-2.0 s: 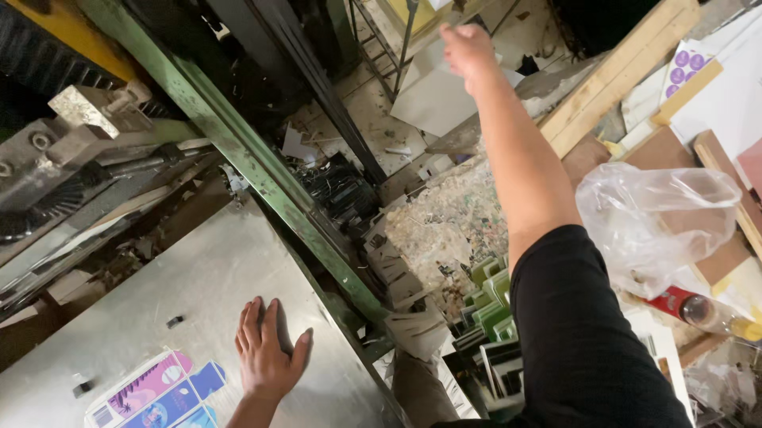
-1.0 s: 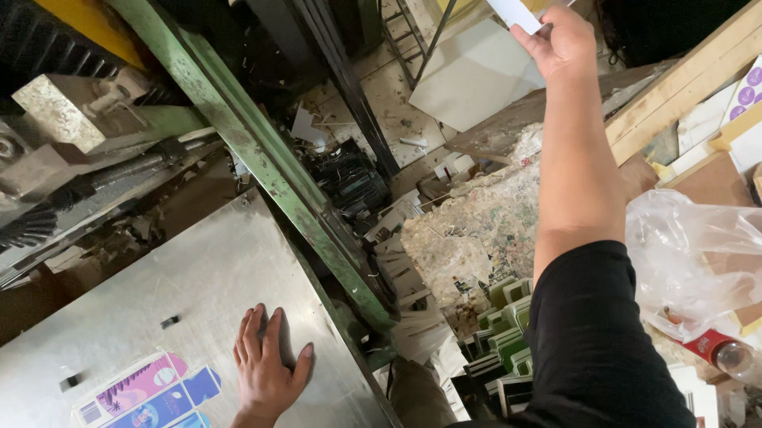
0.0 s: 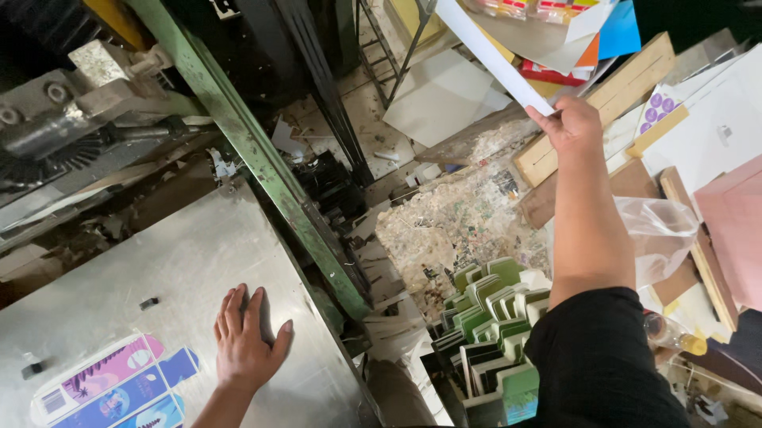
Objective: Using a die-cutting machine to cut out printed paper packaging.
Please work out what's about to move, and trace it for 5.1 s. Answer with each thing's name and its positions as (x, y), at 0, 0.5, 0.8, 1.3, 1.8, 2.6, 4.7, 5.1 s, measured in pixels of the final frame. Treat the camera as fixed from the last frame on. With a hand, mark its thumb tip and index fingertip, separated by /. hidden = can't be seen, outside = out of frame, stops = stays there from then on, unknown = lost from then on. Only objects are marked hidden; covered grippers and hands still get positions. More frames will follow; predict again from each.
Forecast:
shallow white cardboard tray: (532, 53) (613, 105) (623, 223) outside outside outside stops
white tape carton with blue stripe and yellow label: (542, 14) (626, 29) (629, 112) (320, 350) outside outside outside outside
orange card: (589, 52) (691, 115) (723, 238) outside outside outside outside outside
blue card: (619, 32) (736, 88) outside (460, 393) outside outside outside outside
red and white Kenko blade box: hidden hidden hidden hidden hidden outside (318, 394) outside
left hand: (290, 331)/(262, 297) (287, 330)/(261, 297) (289, 332)/(260, 298) outside outside outside outside outside
right hand: (553, 112)/(562, 108) (595, 175)/(635, 196) (630, 277)/(661, 277) (496, 392)/(460, 352) (409, 408)/(382, 371) (340, 422)/(325, 360) outside/(304, 354) outside

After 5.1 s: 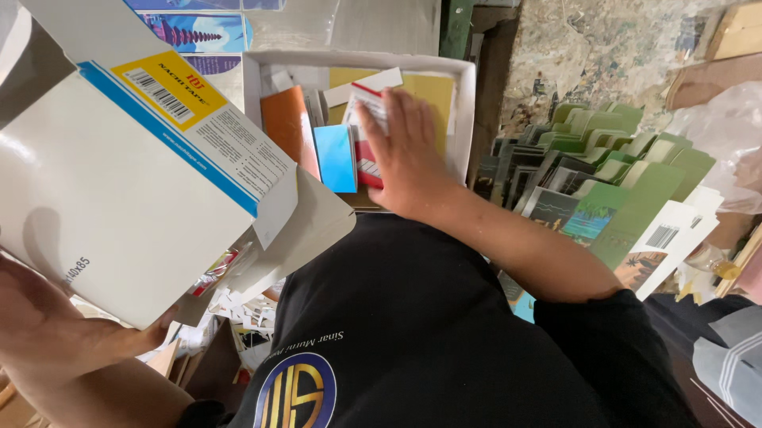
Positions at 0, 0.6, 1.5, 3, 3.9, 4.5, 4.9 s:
white tape carton with blue stripe and yellow label: (125, 190) (170, 149) (217, 126) (242, 129) (233, 131) (237, 127) (216, 126)
red and white Kenko blade box: (371, 137) (376, 118) stops
thin translucent white strip: hidden hidden (441, 131) (445, 96) stops
narrow white stick-like strip: hidden hidden hidden (595, 124) (473, 141) (446, 162) (409, 173)
left hand: (173, 285)/(60, 248) (218, 270)/(85, 172) (239, 217)/(148, 114) (251, 224)/(193, 113) (259, 226)/(183, 124) (266, 224)/(186, 122) (257, 223)/(161, 117)
right hand: (371, 197)/(364, 113) (441, 194)/(452, 172) (459, 149)/(465, 144) (598, 136)/(653, 84) (477, 153)/(467, 152) (447, 170)/(447, 161) (416, 203)/(425, 195)

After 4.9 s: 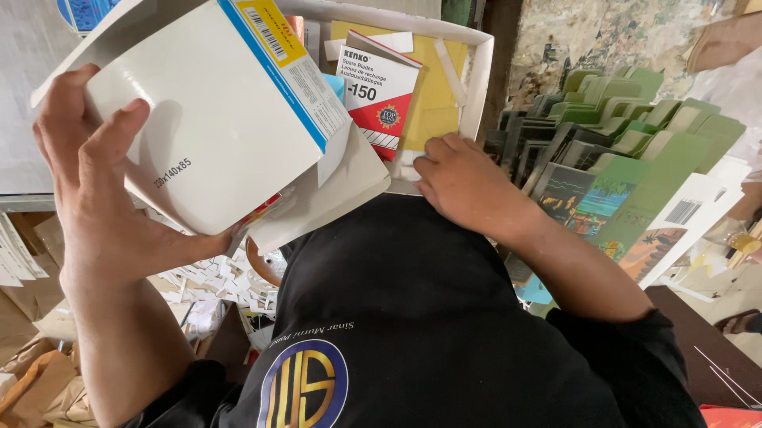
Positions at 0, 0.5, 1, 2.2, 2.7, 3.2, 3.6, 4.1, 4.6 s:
white tape carton with blue stripe and yellow label: (202, 119) (149, 139) (96, 144) (137, 157) (143, 137) (150, 131) (155, 124) (158, 117) (160, 116)
orange card: (295, 29) (295, 29) (295, 29) (284, 58) (260, 14) stops
red and white Kenko blade box: (376, 95) (373, 105) (392, 138) stops
yellow sheets with white paper strip: (431, 95) (431, 95) (431, 95) (417, 41) (395, 56) (392, 69) (373, 67) stops
left hand: (254, 220)/(140, 113) (194, 247)/(63, 154) (181, 252)/outside (202, 252)/(70, 161) (194, 225)/(105, 140) (207, 220)/(118, 130) (203, 211)/(126, 122) (207, 207)/(130, 116) (210, 209)/(129, 118)
right hand: (421, 190)/(429, 180) (368, 167)/(390, 70) (393, 203)/(364, 116) (375, 135)/(357, 68) (373, 133)/(361, 96) (374, 129)/(360, 76) (379, 131)/(375, 13) (383, 132)/(388, 29) (376, 135)/(373, 32)

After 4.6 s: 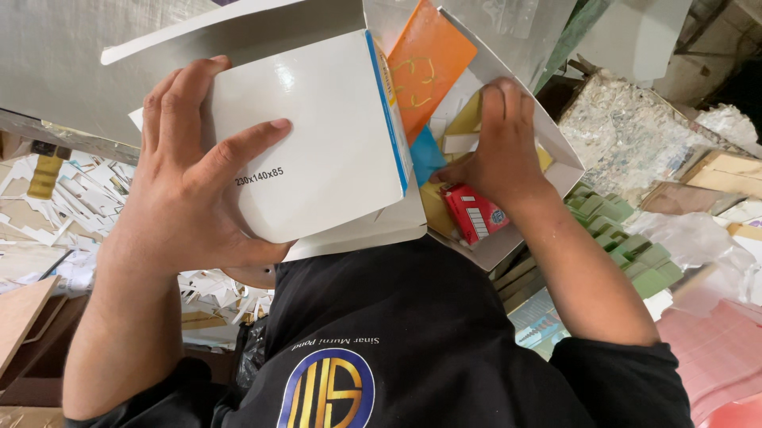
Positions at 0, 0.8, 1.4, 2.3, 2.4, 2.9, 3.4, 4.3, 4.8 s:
shallow white cardboard tray: (476, 140) (476, 140) (476, 140) (476, 140) (476, 140) (476, 140) (531, 191) (498, 194) (587, 192)
white tape carton with blue stripe and yellow label: (304, 134) (303, 140) (303, 145) (301, 143) (303, 142) (339, 143) (527, 146) (430, 115) (542, 131)
orange card: (426, 68) (426, 68) (426, 68) (426, 68) (426, 68) (426, 68) (426, 68) outside outside
red and white Kenko blade box: (479, 212) (479, 212) (540, 261) (512, 218) (489, 212) (508, 199) (561, 187) (528, 194) (621, 214)
yellow sheets with white paper strip: (467, 131) (483, 170) (507, 227) (545, 193) (529, 176) (493, 143) (573, 163) (545, 156) (650, 171)
left hand: (308, 239)/(279, 130) (314, 255)/(279, 135) (297, 251)/(272, 141) (282, 249)/(271, 144) (289, 254)/(275, 144) (324, 263)/(317, 139) (454, 244)/(522, 140) (356, 105)/(338, 60) (471, 140)/(472, 39)
right hand: (434, 188)/(479, 107) (480, 183)/(490, 154) (464, 234)/(457, 232) (484, 179)/(481, 162) (481, 156)/(481, 132) (562, 153)/(592, 118) (569, 192)/(588, 166) (512, 210)/(498, 199) (577, 233)/(565, 214)

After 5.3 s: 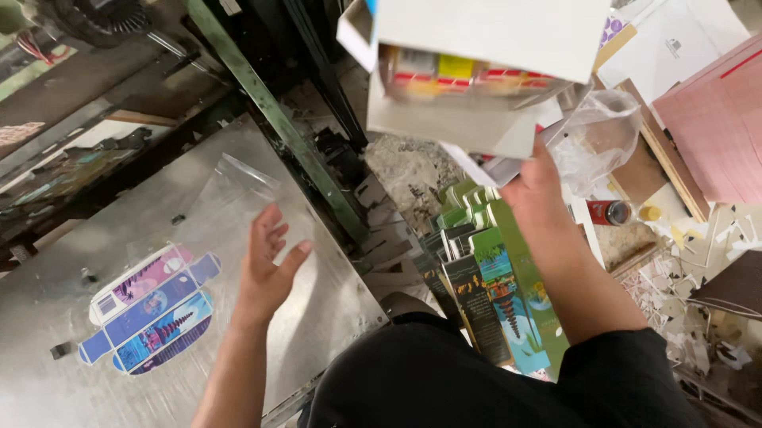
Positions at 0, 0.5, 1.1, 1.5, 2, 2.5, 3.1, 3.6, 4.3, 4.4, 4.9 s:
shallow white cardboard tray: (500, 149) outside outside outside outside hidden hidden hidden hidden hidden hidden
white tape carton with blue stripe and yellow label: (482, 42) outside outside hidden hidden hidden hidden hidden hidden hidden hidden
red and white Kenko blade box: (494, 162) (495, 9) outside outside outside hidden hidden hidden hidden hidden hidden
flat clear plastic bag: (232, 196) (232, 196) (232, 196) (232, 196) (232, 196) (232, 196) (232, 196) (232, 196) (168, 226) (182, 249) (185, 247)
left hand: (311, 252)/(273, 213) (348, 265)/(315, 239) (349, 260)/(315, 234) (350, 258)/(315, 233) (351, 257)/(315, 233) (354, 258)/(320, 235) (349, 250)/(319, 232) (267, 247)/(240, 227) (146, 270)/(148, 254) (168, 270)/(151, 247) (171, 273)/(148, 256)
right hand: (526, 126)/(503, 119) outside outside outside outside unknown

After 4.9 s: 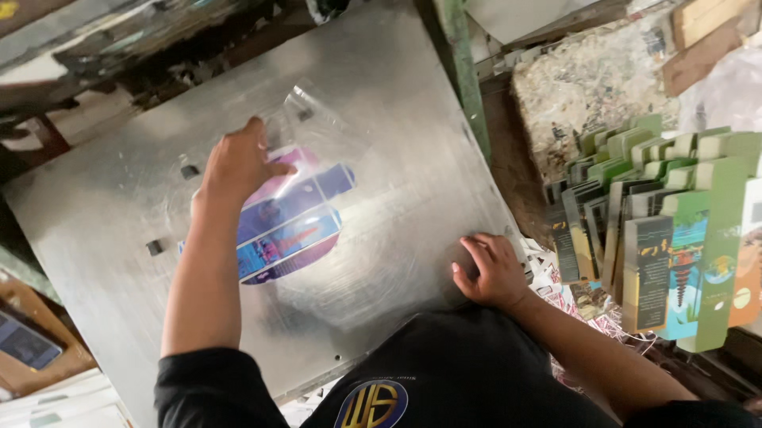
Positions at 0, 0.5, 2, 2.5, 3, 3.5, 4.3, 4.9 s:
flat clear plastic bag: (310, 149) (433, 97) (584, 75) (647, 83) (613, 87) (613, 87) hidden hidden
printed green packaging sheet: outside outside outside outside outside outside (147, 426) outside
left hand: (289, 178)/(264, 152) (423, 153)/(414, 143) (590, 63)/(585, 21) (638, 110)/(619, 74) (590, 266)/(587, 225) (347, 307)/(312, 286) outside outside
right hand: (456, 270)/(462, 244) (549, 254)/(547, 219) (719, 195)/(738, 187) (729, 197)/(753, 188) (700, 193)/(721, 177) (481, 254)/(477, 218) (319, 355)/(293, 345) (318, 368)/(292, 356)

